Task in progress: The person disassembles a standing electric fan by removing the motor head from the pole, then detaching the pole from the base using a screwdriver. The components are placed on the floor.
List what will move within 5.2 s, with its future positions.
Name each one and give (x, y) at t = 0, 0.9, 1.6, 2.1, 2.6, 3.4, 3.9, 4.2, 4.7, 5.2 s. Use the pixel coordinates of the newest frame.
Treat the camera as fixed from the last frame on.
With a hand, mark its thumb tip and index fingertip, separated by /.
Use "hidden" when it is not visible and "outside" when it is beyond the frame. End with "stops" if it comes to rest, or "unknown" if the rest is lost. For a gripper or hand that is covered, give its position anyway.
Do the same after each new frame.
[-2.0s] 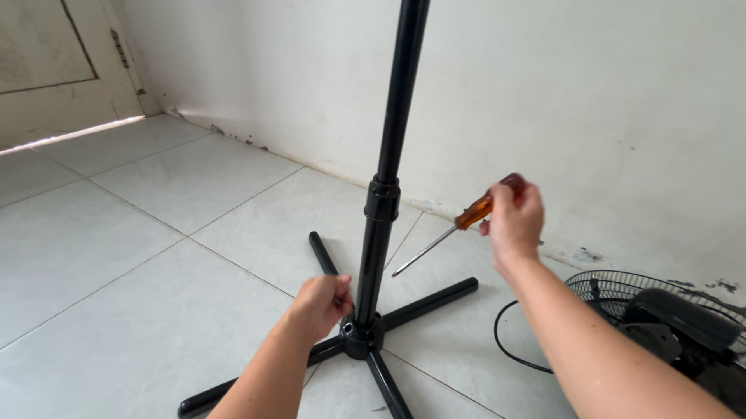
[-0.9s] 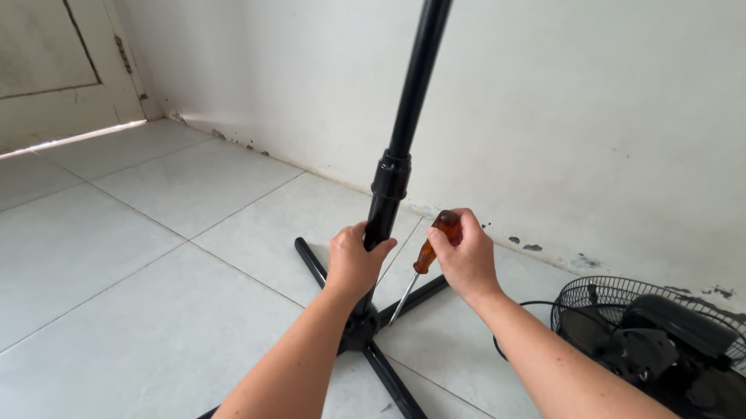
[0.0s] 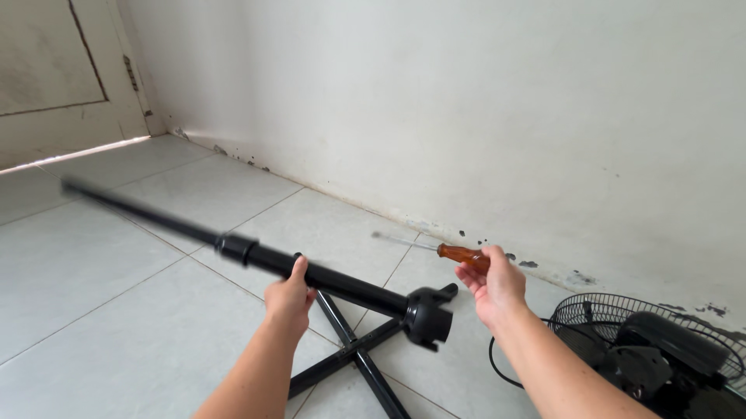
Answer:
black telescopic fan pole: (237, 248) (324, 239) (358, 244) (391, 246) (436, 260) (442, 265) (433, 268) (425, 262) (414, 257) (404, 250)
orange-handled screwdriver: (441, 250) (406, 297) (425, 298) (437, 297) (451, 317) (463, 323) (457, 319) (450, 305) (438, 302) (434, 300)
black notched base bar: (353, 349) (353, 349) (353, 349) (353, 349) (353, 349) (353, 349) (353, 349) (353, 349) (353, 349) (371, 337)
small metal screws: hidden hidden (353, 313) (358, 312) (391, 321) hidden hidden hidden hidden hidden
left hand: (303, 258)/(307, 275) (355, 269)/(361, 293) (336, 281)/(360, 298) (355, 297)/(366, 295) (388, 316)/(394, 308) (363, 326)/(374, 327) (342, 332)/(337, 342) (340, 344)/(329, 352) (358, 333)/(355, 337) (366, 338)/(354, 331)
right hand: (484, 250)/(480, 256) (389, 343)/(412, 329) (406, 334)/(425, 324) (414, 331)/(434, 324) (425, 350)/(437, 343) (445, 356)/(463, 355) (438, 354)/(451, 350) (427, 338)/(439, 334) (422, 338)/(441, 333) (421, 337)/(437, 331)

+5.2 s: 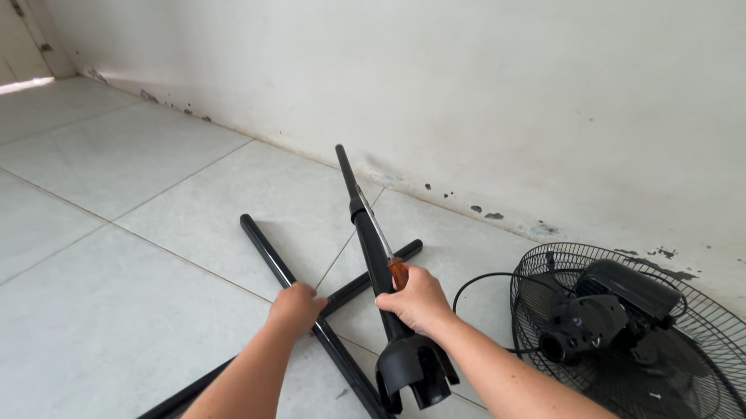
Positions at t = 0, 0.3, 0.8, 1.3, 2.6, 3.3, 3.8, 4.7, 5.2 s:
black telescopic fan pole: (359, 208) (355, 211) (345, 213) (343, 209) (410, 251) (414, 251) (413, 252) (413, 258) (400, 264)
orange-handled screwdriver: (393, 261) (391, 262) (388, 268) (388, 267) (434, 310) (443, 315) (438, 318) (434, 312) (336, 280)
black notched base bar: (319, 312) (316, 318) (319, 316) (308, 322) (220, 333) stops
black notched base bar: (319, 325) (319, 325) (323, 314) (312, 326) (223, 344) stops
left hand: (324, 302)/(312, 296) (323, 301)/(309, 297) (319, 318)/(297, 323) (293, 344)/(282, 340) (382, 343)/(390, 343) (384, 344)/(392, 336) (384, 341)/(392, 329) (356, 335)/(361, 327) (278, 271)/(285, 262)
right hand: (380, 300)/(398, 293) (382, 302)/(396, 292) (382, 308)/(388, 289) (381, 306)/(389, 285) (432, 345)/(445, 331) (436, 341)/(450, 332) (438, 346)/(448, 334) (437, 341)/(446, 329) (334, 291)/(339, 301)

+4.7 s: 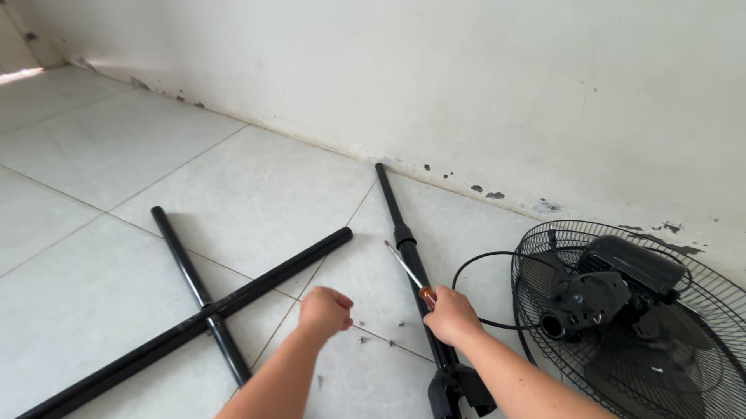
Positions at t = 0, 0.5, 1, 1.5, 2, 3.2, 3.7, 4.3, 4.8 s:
black telescopic fan pole: (404, 237) (387, 244) stops
orange-handled screwdriver: (423, 290) (316, 255) (259, 271) (301, 300) (324, 316) (245, 359) stops
black notched base bar: (211, 314) (211, 314) (211, 314) (211, 314) (210, 311) (242, 237) (251, 208) (170, 219) (162, 221)
black notched base bar: (214, 322) (214, 322) (214, 322) (214, 322) (214, 322) (214, 322) (214, 322) (214, 322) (204, 286)
left hand: (347, 314)/(352, 306) (266, 249)/(273, 241) (185, 256)/(188, 250) (182, 330)/(170, 309) (173, 346)/(174, 336) (209, 282)/(211, 260) (237, 249)/(225, 223) (177, 263)/(168, 210) (170, 266)/(164, 219)
right hand: (427, 319)/(437, 308) (320, 268)/(326, 278) (277, 282)/(282, 271) (307, 314)/(319, 294) (325, 335)/(341, 310) (304, 213)/(325, 207) (281, 185)/(291, 186) (250, 343)/(262, 329) (266, 332)/(276, 323)

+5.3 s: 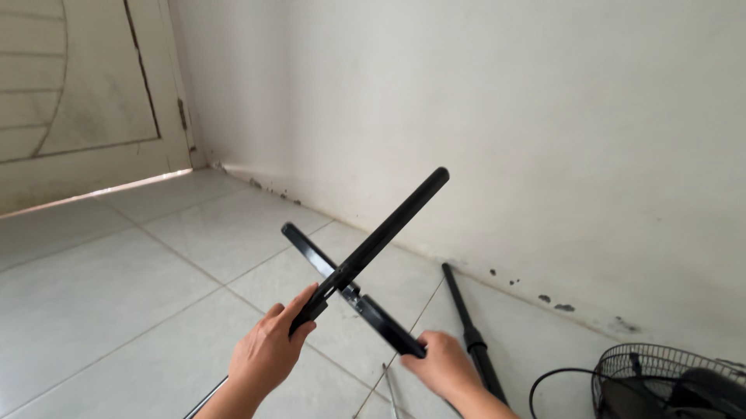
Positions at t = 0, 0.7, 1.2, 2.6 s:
black notched base bar: (329, 289) (367, 268) (364, 250) (360, 262)
black notched base bar: (352, 294) (380, 246) (384, 241) (398, 265)
left hand: (312, 324)/(311, 285) (347, 309)/(347, 265) (352, 285)/(341, 261) (348, 296)/(338, 274)
right hand: (401, 357)/(417, 348) (434, 326)/(443, 307) (436, 317)/(447, 292) (443, 336)/(448, 317)

